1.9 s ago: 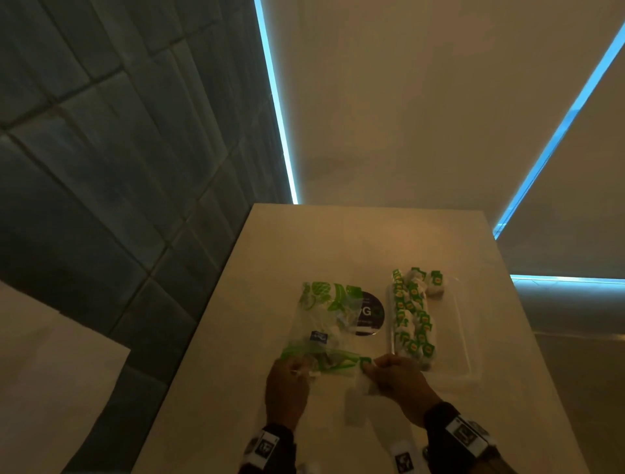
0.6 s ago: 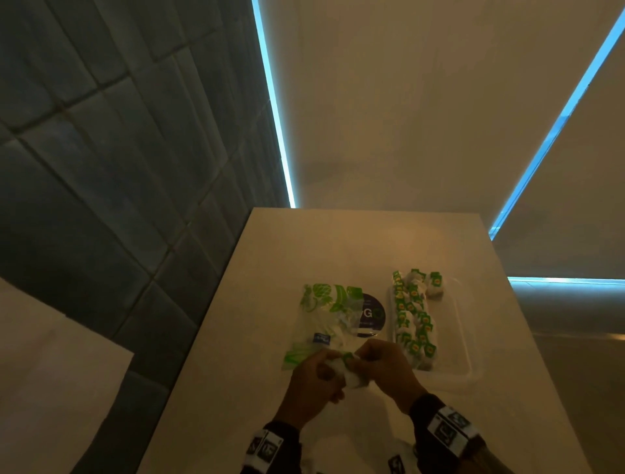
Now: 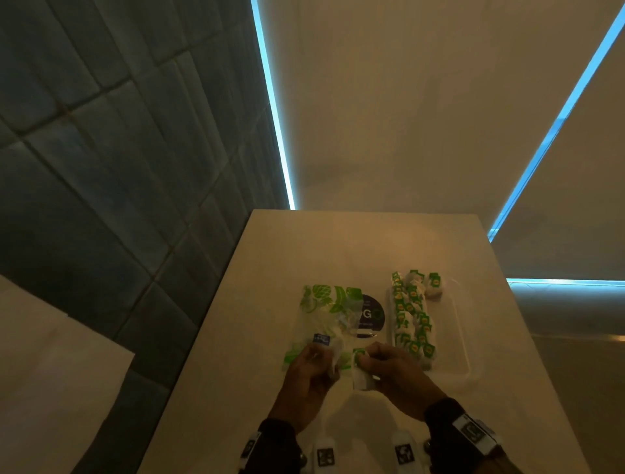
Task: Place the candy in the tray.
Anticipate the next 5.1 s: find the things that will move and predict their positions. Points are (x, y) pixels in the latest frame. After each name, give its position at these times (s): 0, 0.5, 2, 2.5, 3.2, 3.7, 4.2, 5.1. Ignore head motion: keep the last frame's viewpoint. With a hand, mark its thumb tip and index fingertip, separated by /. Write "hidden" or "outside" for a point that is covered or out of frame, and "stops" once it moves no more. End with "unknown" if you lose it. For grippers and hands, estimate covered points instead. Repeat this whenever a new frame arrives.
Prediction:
white candy packets with green tags: (361, 368) (351, 365) (407, 324) (437, 298) (435, 294) stops
white candy packets with green tags: hidden hidden hidden hidden hidden (329, 356) (347, 357) (379, 363)
left hand: (334, 356)/(328, 357) (346, 353)/(352, 353) (355, 352)/(354, 350) (326, 365)/(324, 345) (346, 398)/(338, 373) (329, 357)/(331, 353) (340, 356)/(343, 350) (349, 372)/(346, 350)
right hand: (359, 360)/(366, 364) (351, 356)/(353, 358) (404, 325)/(404, 324) (435, 298)/(440, 301) (433, 300)/(447, 297) (371, 329)/(369, 331) (347, 351)/(349, 356) (381, 356)/(381, 361)

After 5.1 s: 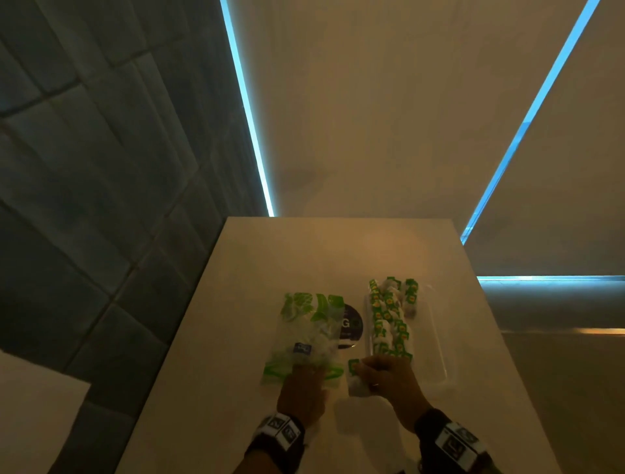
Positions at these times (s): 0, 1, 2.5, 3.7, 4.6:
white candy packets with green tags: (356, 377) (355, 379) (340, 361) (412, 316) (411, 314)
left hand: (327, 387)/(324, 363) (330, 378)/(327, 374) (337, 358)/(338, 357) (308, 394)/(317, 380) (321, 369)/(314, 361)
right hand: (358, 369)/(358, 375) (355, 371)/(355, 376) (344, 358)/(341, 361) (404, 318)/(414, 320) (342, 355)/(343, 362)

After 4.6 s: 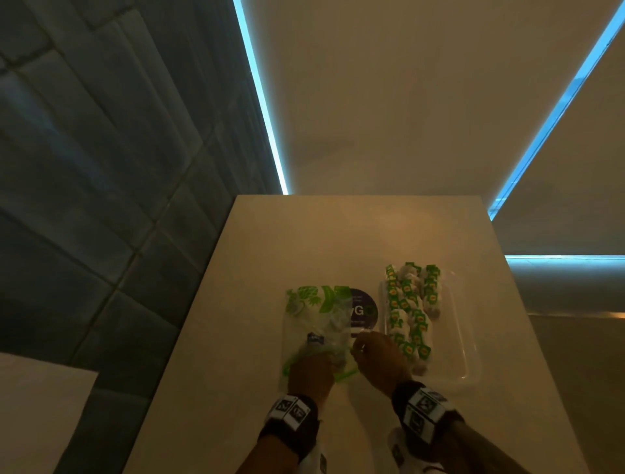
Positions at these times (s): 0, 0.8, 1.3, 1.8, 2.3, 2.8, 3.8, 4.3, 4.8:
clear zip bag with green print: (317, 328) (308, 339) stops
white candy packets with green tags: hidden (333, 372) (336, 380) (333, 374) (335, 368) (349, 343) (343, 358) (345, 364) (370, 361)
left hand: (332, 359)/(326, 349) (330, 366)/(332, 365) (328, 388)/(337, 374) (332, 373)/(339, 383) (325, 382)/(333, 360) (342, 365)/(354, 361) (340, 344)/(335, 344) (340, 353)/(329, 344) (345, 378)/(334, 355)
right hand: (354, 347)/(355, 353) (348, 373)/(349, 366) (345, 365)/(342, 368) (337, 363)/(332, 360) (336, 359)/(334, 367) (351, 330)/(349, 340) (348, 355)/(347, 359) (349, 351)/(346, 357) (376, 349)/(374, 353)

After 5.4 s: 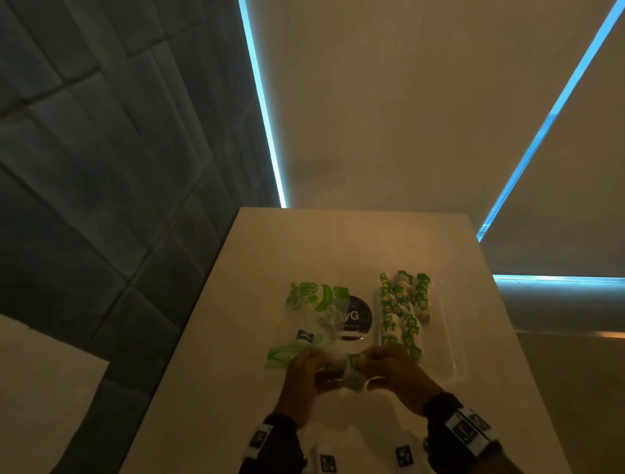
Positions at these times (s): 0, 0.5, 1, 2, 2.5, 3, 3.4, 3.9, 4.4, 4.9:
white candy packets with green tags: (354, 372) (350, 367) (356, 368) (362, 358) (367, 362) (344, 366) (342, 354) (339, 366) (330, 375) (354, 362)
left hand: (329, 355)/(334, 357) (340, 365)/(343, 364) (332, 359)/(326, 347) (302, 369)/(310, 360) (321, 369)/(314, 383) (327, 358)/(330, 350) (324, 354)/(323, 348) (333, 354)/(334, 335) (331, 361)/(329, 352) (296, 367)/(306, 355)
right hand: (357, 361)/(357, 366) (352, 355)/(347, 360) (357, 360)/(356, 366) (365, 347)/(364, 352) (367, 352)/(367, 355) (343, 353)/(341, 356) (344, 342)/(338, 343) (337, 354)/(332, 357) (335, 354)/(329, 361) (354, 353)/(353, 355)

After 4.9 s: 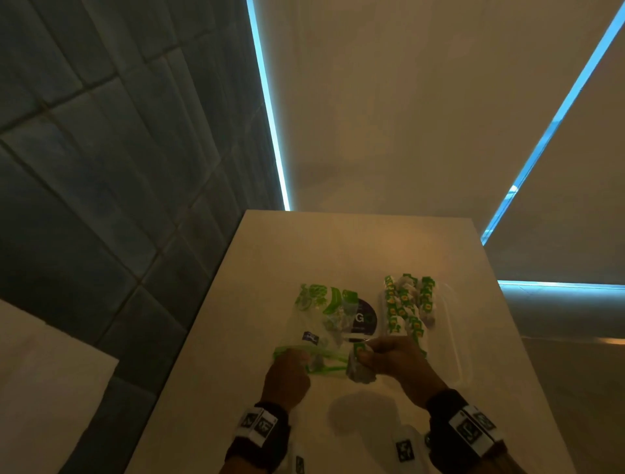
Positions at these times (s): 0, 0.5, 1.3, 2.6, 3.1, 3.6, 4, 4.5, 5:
white candy packets with green tags: (360, 363) (371, 362) (357, 387) (355, 363) (359, 344) (443, 316) (434, 327) stops
left hand: (302, 368)/(312, 357) (317, 368)/(314, 382) (337, 374)/(329, 365) (351, 356)/(346, 353) (353, 334)/(351, 329) (343, 375)/(344, 373) (326, 386)/(326, 385) (318, 380)/(322, 380) (318, 383)/(319, 375)
right hand: (360, 354)/(359, 356) (372, 354)/(371, 353) (356, 377)/(357, 378) (358, 350)/(352, 352) (361, 349)/(356, 349) (447, 329)/(449, 324) (436, 330)/(439, 326) (428, 329)/(443, 326) (435, 333)/(444, 334)

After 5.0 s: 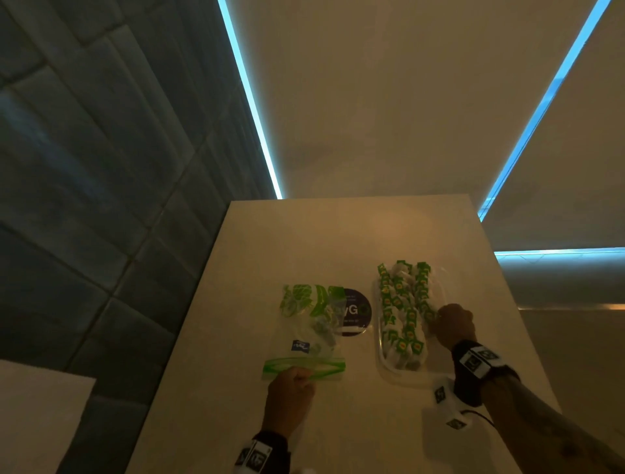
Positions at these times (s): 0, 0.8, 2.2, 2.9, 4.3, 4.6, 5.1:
white candy packets with green tags: hidden hidden (331, 370) (330, 389) (347, 393) (342, 390) (346, 380)
left hand: (311, 383)/(312, 374) (330, 361)/(334, 380) (333, 377)/(314, 358) (318, 380)/(319, 377) (321, 366)/(327, 365) (325, 379)/(316, 360) (323, 381)/(332, 365)
right hand: (432, 321)/(442, 321) (352, 347)/(336, 347) (331, 381)/(339, 394) (330, 387)/(326, 375) (350, 383)/(349, 392) (342, 385)/(344, 389) (346, 373)/(349, 379)

